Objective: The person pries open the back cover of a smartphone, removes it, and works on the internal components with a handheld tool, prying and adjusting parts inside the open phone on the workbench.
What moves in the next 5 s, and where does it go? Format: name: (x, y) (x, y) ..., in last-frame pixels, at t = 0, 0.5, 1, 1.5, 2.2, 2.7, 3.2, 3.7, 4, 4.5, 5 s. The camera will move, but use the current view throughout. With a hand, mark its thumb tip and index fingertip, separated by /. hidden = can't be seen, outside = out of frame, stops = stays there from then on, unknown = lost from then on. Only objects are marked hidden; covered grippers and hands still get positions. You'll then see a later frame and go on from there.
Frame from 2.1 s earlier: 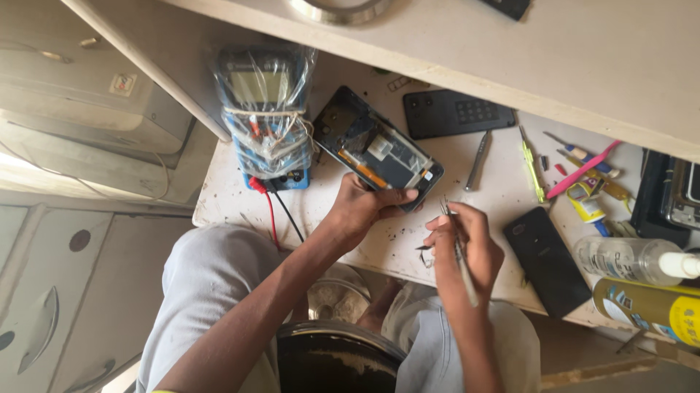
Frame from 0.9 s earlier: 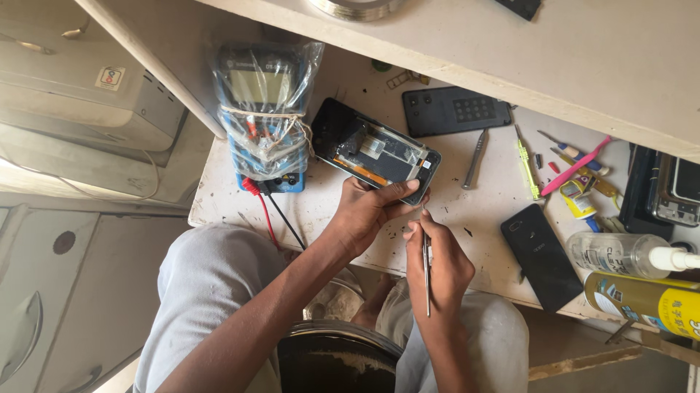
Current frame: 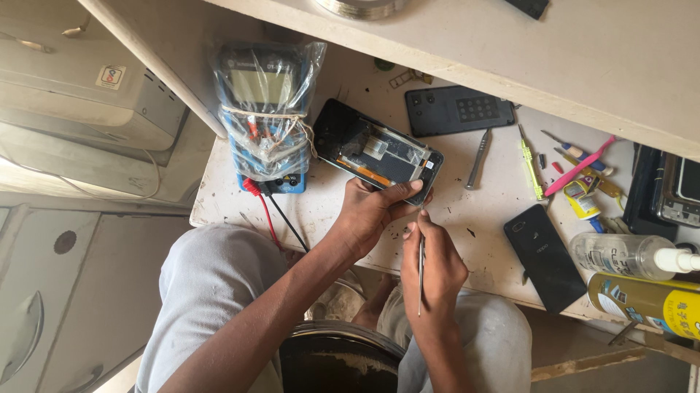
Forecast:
left hand: (414, 187)/(413, 178) (412, 192)/(412, 188) (409, 193)/(408, 194) (407, 190)/(409, 187) (417, 190)/(413, 185) (416, 190)/(412, 189) (417, 197)/(413, 191) (415, 189)/(409, 192) stops
right hand: (414, 229)/(422, 212) (414, 225)/(421, 208) (409, 227)/(415, 212) (410, 221)/(415, 208) (414, 225)/(421, 214) (416, 223)/(425, 209) (420, 214)/(429, 203) (412, 221)/(419, 208) stops

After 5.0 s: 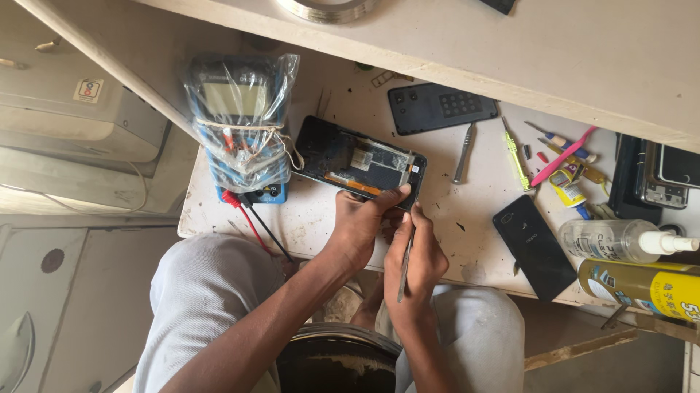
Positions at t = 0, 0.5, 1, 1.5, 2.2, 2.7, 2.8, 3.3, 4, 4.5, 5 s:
opened black smartphone: (360, 163) (359, 166) (359, 166) (367, 166) (380, 170) (380, 170) (380, 170) (368, 168) (370, 162) (378, 176) (378, 208)
thin metal pry tool: (407, 252) (417, 242) (448, 231) (466, 214) (454, 211) (488, 201) (490, 202) (474, 213) (450, 204) (413, 220) (408, 218)
left hand: (405, 190)/(399, 193) (405, 196)/(404, 195) (403, 196)/(401, 190) (394, 182)/(386, 212) (404, 168)/(413, 169) (348, 121)/(352, 107) (342, 118)/(348, 106) (400, 214)/(414, 164) (354, 164)/(349, 154) (348, 166)/(348, 151) (368, 266)/(341, 221)
right hand: (407, 216)/(413, 204) (414, 209)/(418, 200) (430, 195)/(428, 183) (455, 197)/(450, 173) (428, 197)/(426, 171) (481, 183)/(475, 162) (481, 182)/(477, 162) (451, 193)/(446, 181) (426, 186)/(427, 171) (388, 202)/(387, 187) (383, 206)/(375, 199)

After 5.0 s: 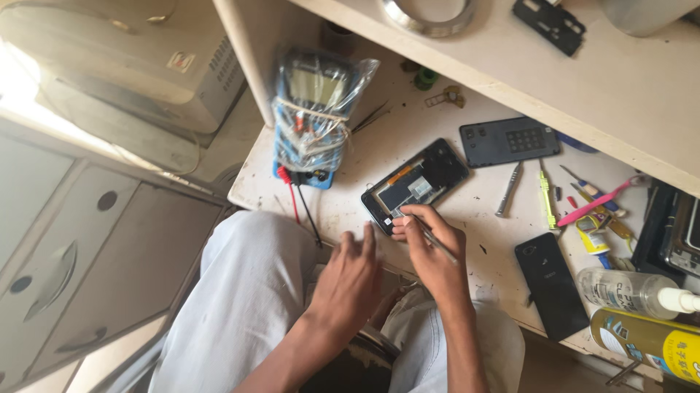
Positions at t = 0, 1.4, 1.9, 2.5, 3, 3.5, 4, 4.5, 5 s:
thin metal pry tool: (429, 235) (396, 237) (385, 242) (384, 243) (384, 237) (404, 230) (389, 243) (385, 243) (389, 236)
left hand: (380, 274)/(364, 225) (371, 208)/(369, 215) (362, 211)/(365, 214) (362, 209)/(365, 213) (362, 211)/(365, 215) (369, 208)/(366, 216) (366, 207)/(366, 214) stops
right hand: (407, 218)/(401, 211) (379, 220)/(383, 212) (372, 221)/(375, 211) (373, 222)/(375, 216) (372, 217)/(377, 205) (385, 213)/(390, 204) (374, 222)/(380, 217) (373, 222)/(376, 215) (375, 215)/(381, 212)

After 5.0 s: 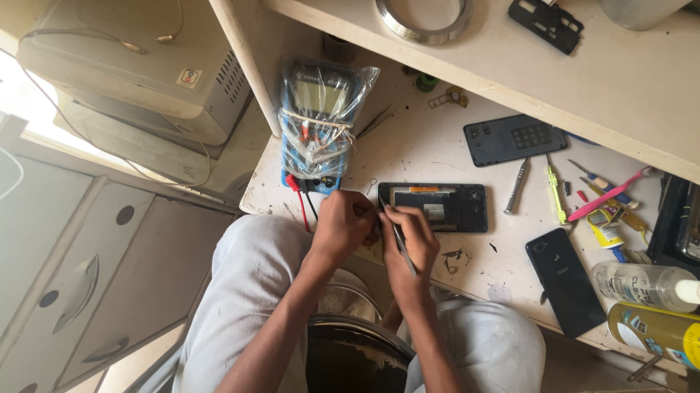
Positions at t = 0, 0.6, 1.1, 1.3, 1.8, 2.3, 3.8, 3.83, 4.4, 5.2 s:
thin metal pry tool: (398, 237) (392, 242) (397, 236) (401, 236) (396, 245) (387, 243) (415, 221) (414, 222) (402, 232) (478, 234)
left hand: (372, 211)/(375, 215) (371, 210)/(372, 212) (373, 209)/(373, 215) (374, 208)/(373, 213) (377, 208)/(377, 213) (375, 210)/(374, 212) (378, 208)/(378, 186) (378, 208)/(378, 186) (377, 209)/(372, 187) (379, 209)/(372, 203)
right hand: (383, 217)/(389, 214) (380, 221)/(383, 215) (381, 212)/(386, 206) (388, 223)/(392, 206) (386, 227)/(389, 217) (381, 230)/(381, 210) (395, 210)/(394, 197) (395, 211)/(394, 197) (390, 212)/(394, 199) (477, 210)/(480, 199)

